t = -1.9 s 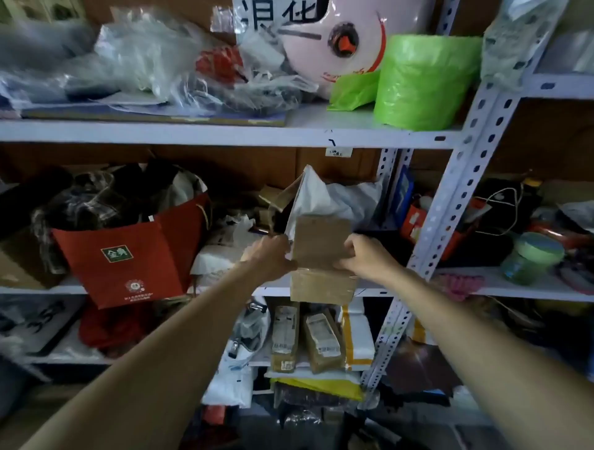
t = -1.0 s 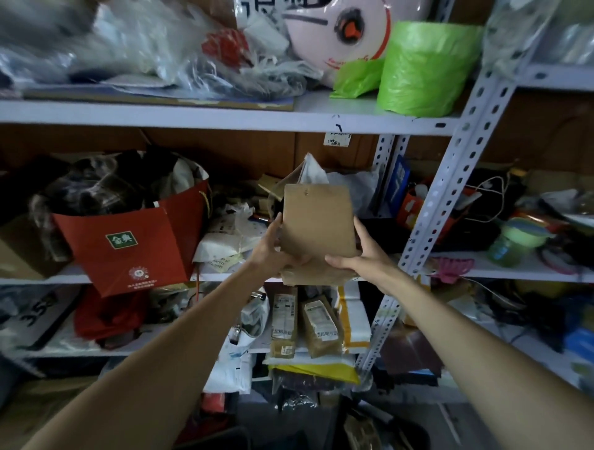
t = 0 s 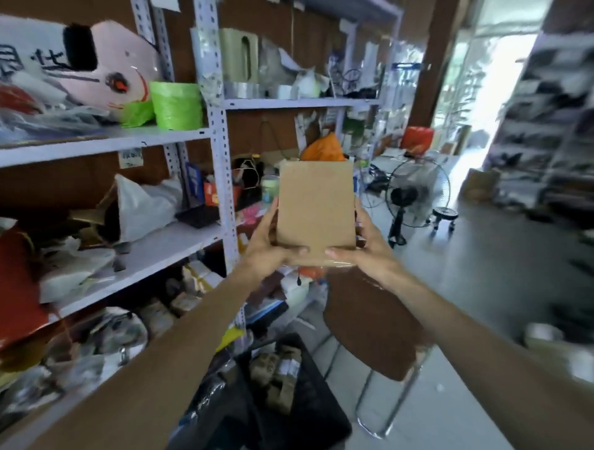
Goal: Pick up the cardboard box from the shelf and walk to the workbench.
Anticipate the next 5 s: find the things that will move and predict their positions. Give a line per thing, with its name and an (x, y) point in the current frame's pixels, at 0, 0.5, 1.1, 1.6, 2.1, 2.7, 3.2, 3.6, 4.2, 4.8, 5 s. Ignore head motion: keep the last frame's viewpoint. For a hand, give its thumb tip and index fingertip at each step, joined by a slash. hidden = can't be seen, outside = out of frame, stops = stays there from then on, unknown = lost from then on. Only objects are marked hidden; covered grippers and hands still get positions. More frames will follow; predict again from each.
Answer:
small brown cardboard box: (316, 212) outside hidden hidden hidden hidden hidden hidden hidden hidden hidden
left hand: (306, 254)/(282, 201) outside unknown
right hand: (325, 251)/(352, 197) outside unknown

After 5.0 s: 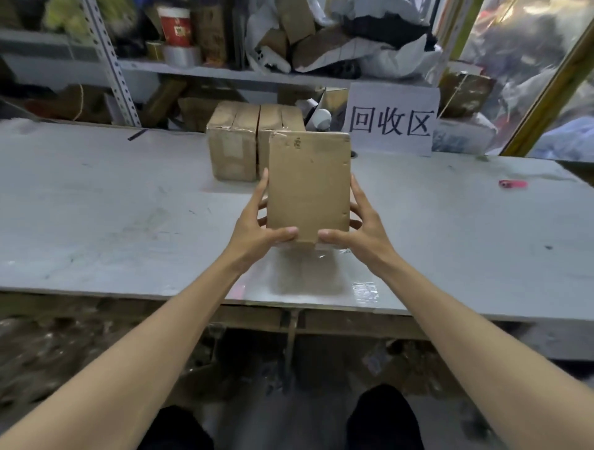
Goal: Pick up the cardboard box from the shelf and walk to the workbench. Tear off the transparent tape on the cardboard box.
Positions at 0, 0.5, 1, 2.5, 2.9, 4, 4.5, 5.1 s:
small brown cardboard box: (309, 189) (316, 210) (287, 184) (269, 201) (234, 182) (223, 184) stops
strip of transparent tape: hidden (315, 150) (292, 147) (278, 158) (257, 149) (253, 162) (246, 160) (251, 162)
left hand: (302, 228)/(266, 169) (304, 206)/(271, 164) (283, 205)/(246, 125) (274, 201)/(260, 125) (267, 200)/(259, 134) (245, 199)/(231, 130) (246, 182)/(231, 127) (249, 184)/(231, 126)
right hand: (316, 230)/(352, 172) (329, 252)/(349, 188) (301, 178)/(314, 127) (297, 189)/(274, 153) (254, 187)/(243, 160) (265, 160)/(271, 163) (234, 164)/(246, 166) (247, 156)/(266, 153)

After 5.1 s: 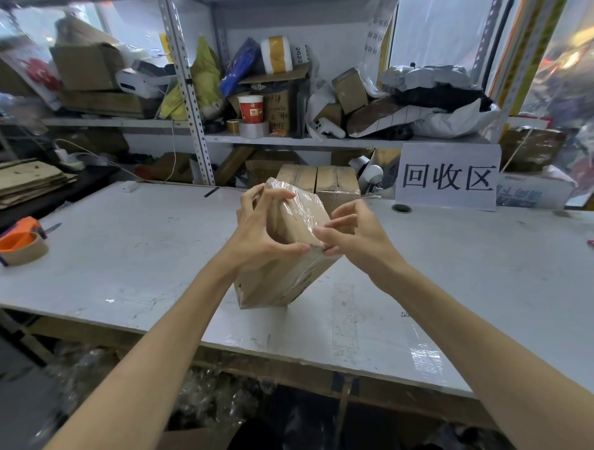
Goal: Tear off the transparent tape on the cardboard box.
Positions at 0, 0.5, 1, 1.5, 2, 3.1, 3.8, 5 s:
small brown cardboard box: (289, 247) (289, 249) (279, 250) (289, 259) (290, 258) (288, 261) (283, 260) (297, 261)
strip of transparent tape: (314, 228) (319, 228) (313, 232) (325, 239) (327, 233) (324, 242) (320, 213) (345, 233)
left hand: (312, 249)/(298, 197) (319, 264)/(301, 200) (302, 259)/(279, 191) (304, 249)/(277, 191) (310, 245)/(273, 181) (301, 259)/(274, 195) (303, 231)/(251, 184) (322, 244)/(275, 180)
right hand: (311, 224)/(327, 220) (324, 226)/(330, 231) (328, 231)/(320, 213) (336, 230)/(329, 233) (317, 231)/(323, 218) (325, 230)/(332, 236) (331, 213)/(338, 211) (336, 228)/(334, 229)

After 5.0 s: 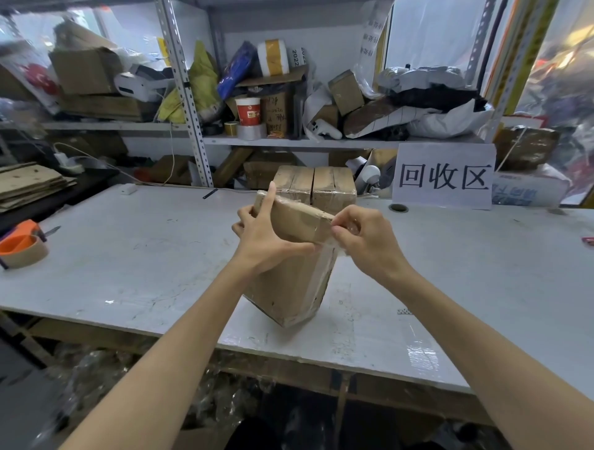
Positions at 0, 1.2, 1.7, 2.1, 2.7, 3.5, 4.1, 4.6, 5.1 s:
small brown cardboard box: (293, 260) (292, 252) (286, 251) (291, 252) (290, 247) (293, 243) (287, 239) stops
strip of transparent tape: (340, 232) (341, 229) (316, 248) (317, 254) (314, 249) (306, 257) (298, 251) (305, 268) (306, 263)
left hand: (318, 243)/(271, 180) (320, 237)/(263, 178) (307, 246)/(246, 190) (306, 242)/(252, 203) (300, 252)/(253, 203) (298, 247)/(255, 207) (292, 249)/(248, 211) (292, 245)/(251, 211) (299, 249)/(252, 215)
right hand: (331, 226)/(329, 228) (348, 224)/(356, 223) (308, 249)/(320, 233) (306, 242)/(334, 234) (323, 241)/(311, 243) (299, 253)/(305, 254) (298, 255)/(299, 244) (309, 266)/(303, 263) (313, 275)/(317, 263)

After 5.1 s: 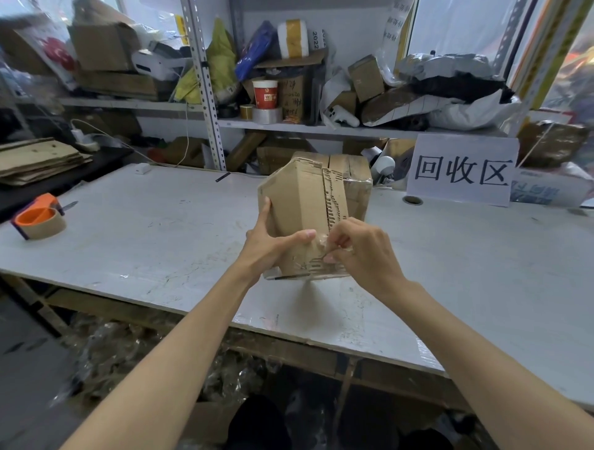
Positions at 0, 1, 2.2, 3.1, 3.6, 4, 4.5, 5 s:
small brown cardboard box: (304, 219) (299, 216) (309, 220) (290, 229) (287, 227) (286, 231) (297, 246) (307, 245)
strip of transparent tape: (322, 247) (332, 252) (344, 253) (329, 236) (336, 233) (327, 238) (336, 251) (323, 259)
left hand: (316, 233)/(268, 197) (327, 219)/(266, 195) (322, 221)/(267, 220) (327, 220)/(250, 207) (301, 207)/(255, 218) (312, 216)/(261, 218) (308, 227)/(289, 210) (311, 233)/(296, 212)
right hand: (328, 259)/(333, 247) (322, 251)/(334, 250) (343, 253)/(349, 249) (336, 248)/(330, 248) (345, 237)/(350, 236) (326, 241)/(326, 236) (329, 224)/(333, 222) (329, 256)/(316, 235)

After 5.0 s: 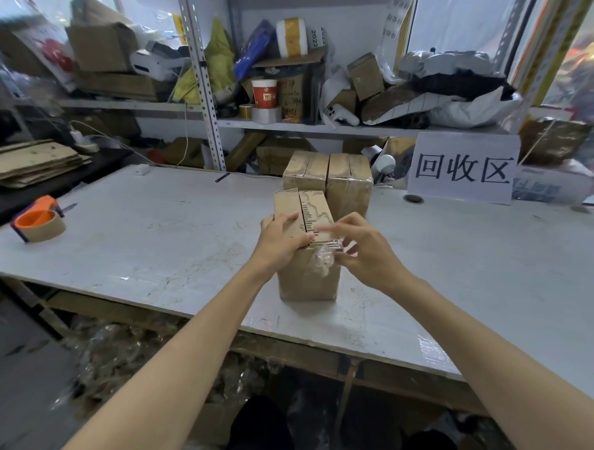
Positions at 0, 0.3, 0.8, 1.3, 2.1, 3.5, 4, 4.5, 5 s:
small brown cardboard box: (307, 246) (308, 247) (311, 249) (311, 250) (312, 246) (311, 226) (317, 226) (311, 236) (305, 238)
strip of transparent tape: (324, 260) (330, 268) (325, 280) (329, 279) (335, 260) (326, 202) (331, 203) (336, 204) (338, 222)
left hand: (311, 234)/(296, 213) (309, 236)/(293, 213) (309, 234)/(292, 212) (310, 230)/(297, 216) (318, 233)/(286, 214) (302, 187)/(287, 181) (304, 184)/(299, 179) (310, 180)/(303, 180) (303, 187)/(289, 177)
right hand: (330, 256)/(316, 236) (332, 255)/(324, 254) (345, 263)/(341, 269) (347, 268)/(341, 265) (325, 268)/(347, 260) (321, 192)/(326, 183) (335, 193)/(332, 186) (342, 189)/(333, 185) (339, 202)/(334, 213)

